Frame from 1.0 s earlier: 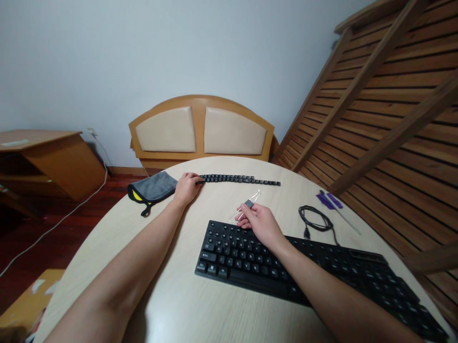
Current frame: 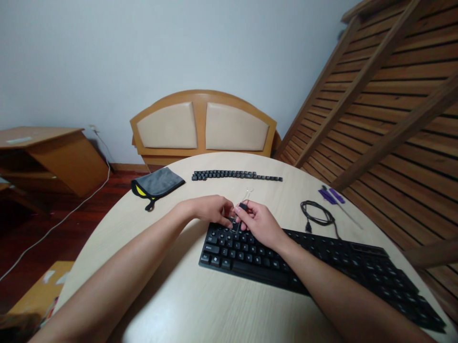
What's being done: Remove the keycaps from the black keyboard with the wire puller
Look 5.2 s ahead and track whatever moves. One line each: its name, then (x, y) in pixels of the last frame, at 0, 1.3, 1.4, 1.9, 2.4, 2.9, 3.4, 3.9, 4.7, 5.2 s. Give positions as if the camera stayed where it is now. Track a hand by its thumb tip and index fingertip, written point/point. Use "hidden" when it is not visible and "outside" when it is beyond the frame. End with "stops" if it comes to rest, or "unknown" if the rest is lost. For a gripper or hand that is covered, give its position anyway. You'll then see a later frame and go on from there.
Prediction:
wire keycap puller: (243, 208) (239, 227) (241, 224) (241, 215) (253, 200) (257, 195) (259, 194) (259, 195) (256, 197) (255, 197)
black keycap: hidden hidden hidden (234, 233) (239, 218) (242, 208) (243, 206) (243, 210) (209, 177) (208, 178)
left hand: (229, 228)/(230, 221) (225, 236)/(227, 228) (226, 237)/(228, 229) (231, 241)/(230, 232) (239, 226)/(234, 221) (240, 213)/(240, 209) (242, 209)/(247, 206) (243, 213)/(248, 211) (210, 179)/(212, 176) (208, 180)/(210, 177)
right hand: (234, 208)/(234, 214) (231, 230)/(229, 233) (231, 226)/(231, 231) (235, 219)/(233, 227) (243, 200)/(241, 207) (248, 194)/(244, 204) (250, 192)/(245, 203) (248, 192)/(245, 203) (245, 193)/(243, 206) (244, 194)/(242, 206)

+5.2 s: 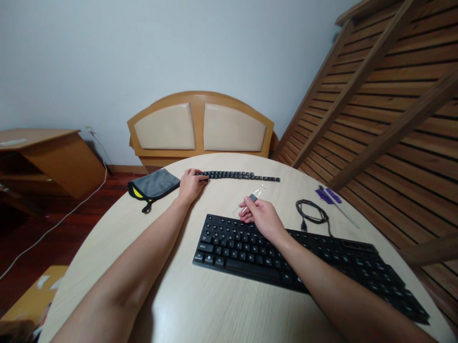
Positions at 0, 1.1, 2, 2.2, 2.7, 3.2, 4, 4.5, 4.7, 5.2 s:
wire keycap puller: (253, 198) (252, 199) (251, 199) (252, 198) (252, 199) (251, 199) (244, 207) (243, 213) (242, 215) (242, 227)
left hand: (205, 181)/(208, 178) (204, 180)/(207, 178) (201, 181)/(203, 178) (202, 181)/(203, 177) (204, 180)/(205, 176) (204, 180)/(206, 178) (233, 228)/(233, 224) (231, 228)/(233, 225) (229, 228)/(230, 224) (228, 226)/(229, 222)
right hand: (242, 195)/(240, 207) (241, 196)/(239, 208) (241, 196)/(239, 208) (241, 196)/(239, 208) (241, 196)/(239, 208) (241, 196)/(239, 209) (234, 209)/(235, 217) (233, 216)/(236, 227) (232, 219)/(234, 229) (231, 230)/(229, 233)

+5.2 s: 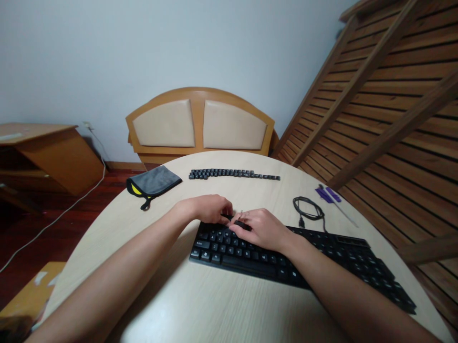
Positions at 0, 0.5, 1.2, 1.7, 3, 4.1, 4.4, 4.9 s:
wire keycap puller: (242, 225) (243, 214) (255, 197) stops
black keycap: hidden (236, 230) (241, 212) (245, 205) (243, 203) (216, 174) (211, 177) (210, 177)
left hand: (227, 224)/(229, 220) (229, 233)/(232, 222) (241, 217)/(238, 215) (245, 210)/(245, 203) (242, 206)/(246, 201) (217, 175)/(219, 170) (211, 179)/(213, 177) (209, 179)/(211, 176)
right hand: (231, 227)/(229, 230) (235, 216)/(234, 223) (247, 192)/(242, 202) (251, 189)/(246, 200) (249, 189)/(246, 200) (248, 191)/(246, 201) stops

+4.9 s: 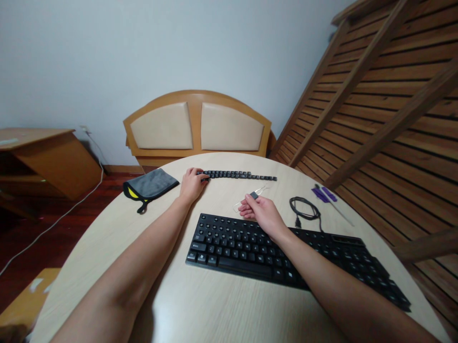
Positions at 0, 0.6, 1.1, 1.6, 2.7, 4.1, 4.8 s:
wire keycap puller: (253, 195) (253, 196) (253, 195) (252, 197) (237, 223) (243, 215) (244, 214)
black keyboard: (297, 259) (297, 259) (297, 259) (297, 259) (290, 257) (286, 257) (285, 257)
left hand: (206, 181)/(208, 178) (205, 180)/(208, 177) (208, 180)/(210, 176) (230, 221)/(234, 215) (219, 228)/(227, 223) (228, 236)/(228, 232) (229, 236)/(235, 231)
right hand: (244, 195)/(242, 205) (242, 194)/(241, 205) (242, 195)/(241, 205) (241, 196)/(241, 200) (227, 226)/(225, 229) (234, 219)/(231, 225) (234, 219)/(233, 230)

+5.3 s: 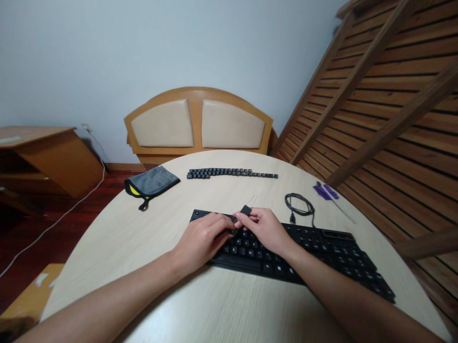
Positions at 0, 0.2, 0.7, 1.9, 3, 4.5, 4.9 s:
wire keycap puller: (245, 211) (245, 210) (244, 211) (245, 211) (251, 218) (247, 218) (255, 210)
black keycap: (233, 229) (225, 207) (214, 176) stops
left hand: (230, 233)/(237, 231) (223, 210)/(227, 205) (215, 178)/(217, 176) (211, 178)/(214, 176) (232, 236)/(235, 228) (230, 239)/(232, 229) (238, 235)/(233, 228)
right hand: (235, 216)/(233, 223) (235, 214)/(233, 223) (234, 214)/(233, 225) (234, 215)/(234, 225) (242, 222)/(236, 224) (239, 223)/(244, 238) (244, 213)/(241, 222)

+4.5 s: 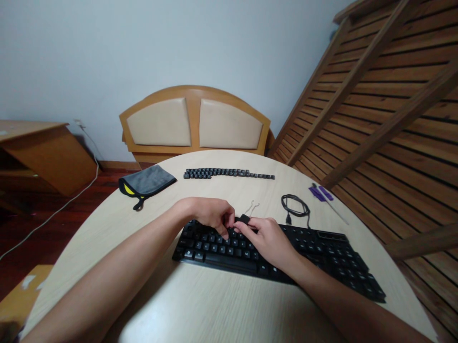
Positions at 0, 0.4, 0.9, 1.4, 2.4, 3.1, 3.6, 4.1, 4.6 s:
wire keycap puller: (243, 219) (252, 211) (260, 204) (263, 203) (260, 205) (260, 206) (259, 205) (259, 206) (247, 210)
black keycap: hidden (237, 228) (243, 219) (246, 219) (215, 178) stops
left hand: (226, 240)/(229, 230) (234, 237)/(230, 229) (241, 225)/(240, 219) (245, 223)/(250, 219) (216, 179)/(219, 177) (213, 179)/(216, 176) (212, 179)/(214, 175) (212, 179)/(214, 176) (243, 205)/(247, 204)
right hand: (236, 224)/(240, 239) (241, 214)/(237, 223) (251, 204)/(243, 212) (251, 203)/(247, 206) (249, 205)/(247, 210) (248, 205)/(246, 211) (248, 206)/(246, 211) (247, 205)/(247, 211) (239, 214)/(239, 224)

